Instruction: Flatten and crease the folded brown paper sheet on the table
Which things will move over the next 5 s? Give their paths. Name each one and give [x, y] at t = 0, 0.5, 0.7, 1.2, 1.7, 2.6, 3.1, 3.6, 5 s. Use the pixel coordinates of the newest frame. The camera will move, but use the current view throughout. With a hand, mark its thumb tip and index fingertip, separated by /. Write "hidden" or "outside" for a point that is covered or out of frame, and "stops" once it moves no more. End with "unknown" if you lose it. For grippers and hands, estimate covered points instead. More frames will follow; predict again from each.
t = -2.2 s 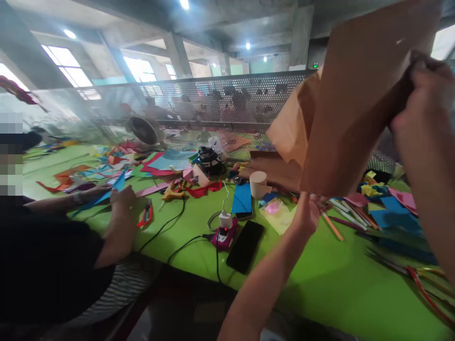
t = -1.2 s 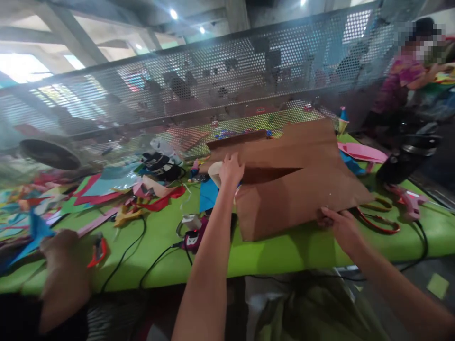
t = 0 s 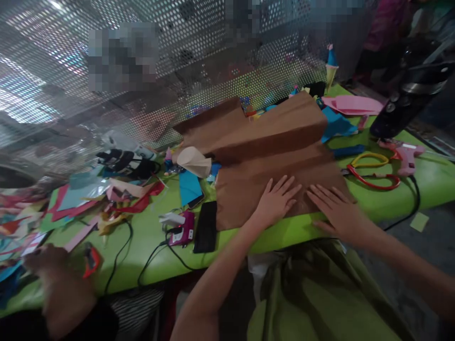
right hand: [311, 223]/[303, 195] [315, 224]/[301, 205] [319, 203]/[313, 201] [313, 192]/[313, 195] [313, 194]/[313, 195] [318, 191]/[321, 194] [353, 193]/[360, 194] [374, 205]/[372, 204] [352, 182]/[356, 185]

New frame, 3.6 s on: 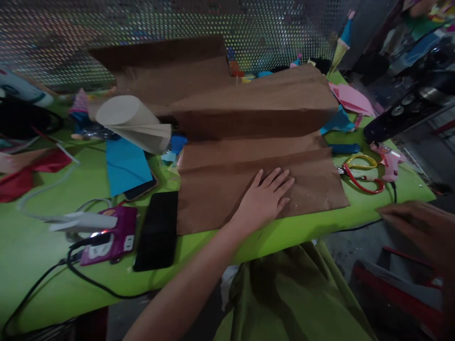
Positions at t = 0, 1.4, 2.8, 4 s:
right hand: [371, 212]/[367, 210] [358, 187]/[359, 189] [298, 205]/[298, 209] [300, 205]/[300, 210]

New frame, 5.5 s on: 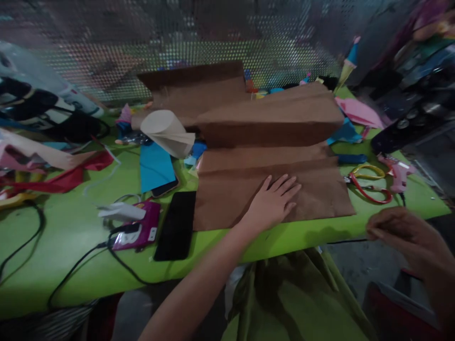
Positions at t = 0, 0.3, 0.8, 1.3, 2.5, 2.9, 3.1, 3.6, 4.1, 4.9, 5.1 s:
blue utility knife: [351, 159] [351, 159] [351, 159] [351, 159] [417, 206] [421, 238] [419, 241] [419, 249] [415, 248] [385, 251] [381, 253]
left hand: [295, 202]/[300, 186] [295, 204]/[300, 187] [291, 188]/[299, 169] [278, 189]/[286, 171] [311, 212]/[325, 190] [337, 225]/[339, 201] [336, 225]/[338, 201] [335, 224]/[339, 202] [336, 225]/[340, 205] unknown
right hand: [371, 229]/[374, 226] [422, 232]/[413, 224] [356, 187]/[348, 175] [361, 166]/[355, 157] [434, 213]/[409, 204] [421, 248]/[409, 228] [418, 251]/[405, 230] [420, 259]/[404, 236] [417, 257]/[398, 235] [388, 260]/[373, 240] [381, 261]/[366, 240]

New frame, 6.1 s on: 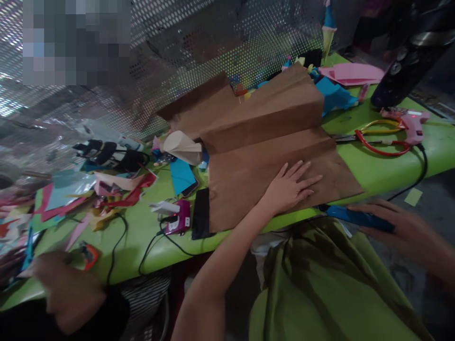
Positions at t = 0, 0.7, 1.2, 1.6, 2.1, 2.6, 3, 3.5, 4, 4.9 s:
blue utility knife: [355, 217] [361, 215] [342, 216] [339, 218] [324, 221] [310, 226] [308, 226] [287, 232] [281, 233] [273, 248]
left hand: [313, 192]/[320, 177] [319, 183]/[325, 167] [305, 183]/[315, 168] [299, 194]/[306, 177] [294, 195]/[301, 177] [285, 202]/[290, 183] [273, 203]/[279, 184] [267, 207]/[272, 187] [255, 207]/[262, 188] [255, 212]/[259, 192]
right hand: [361, 225]/[349, 209] [364, 220]/[352, 204] [346, 223]/[336, 207] [341, 226]/[332, 210] [327, 229]/[319, 214] [312, 234]/[306, 217] [309, 234]/[304, 217] [287, 240]/[283, 224] [280, 241]/[277, 224] [274, 256]/[270, 239]

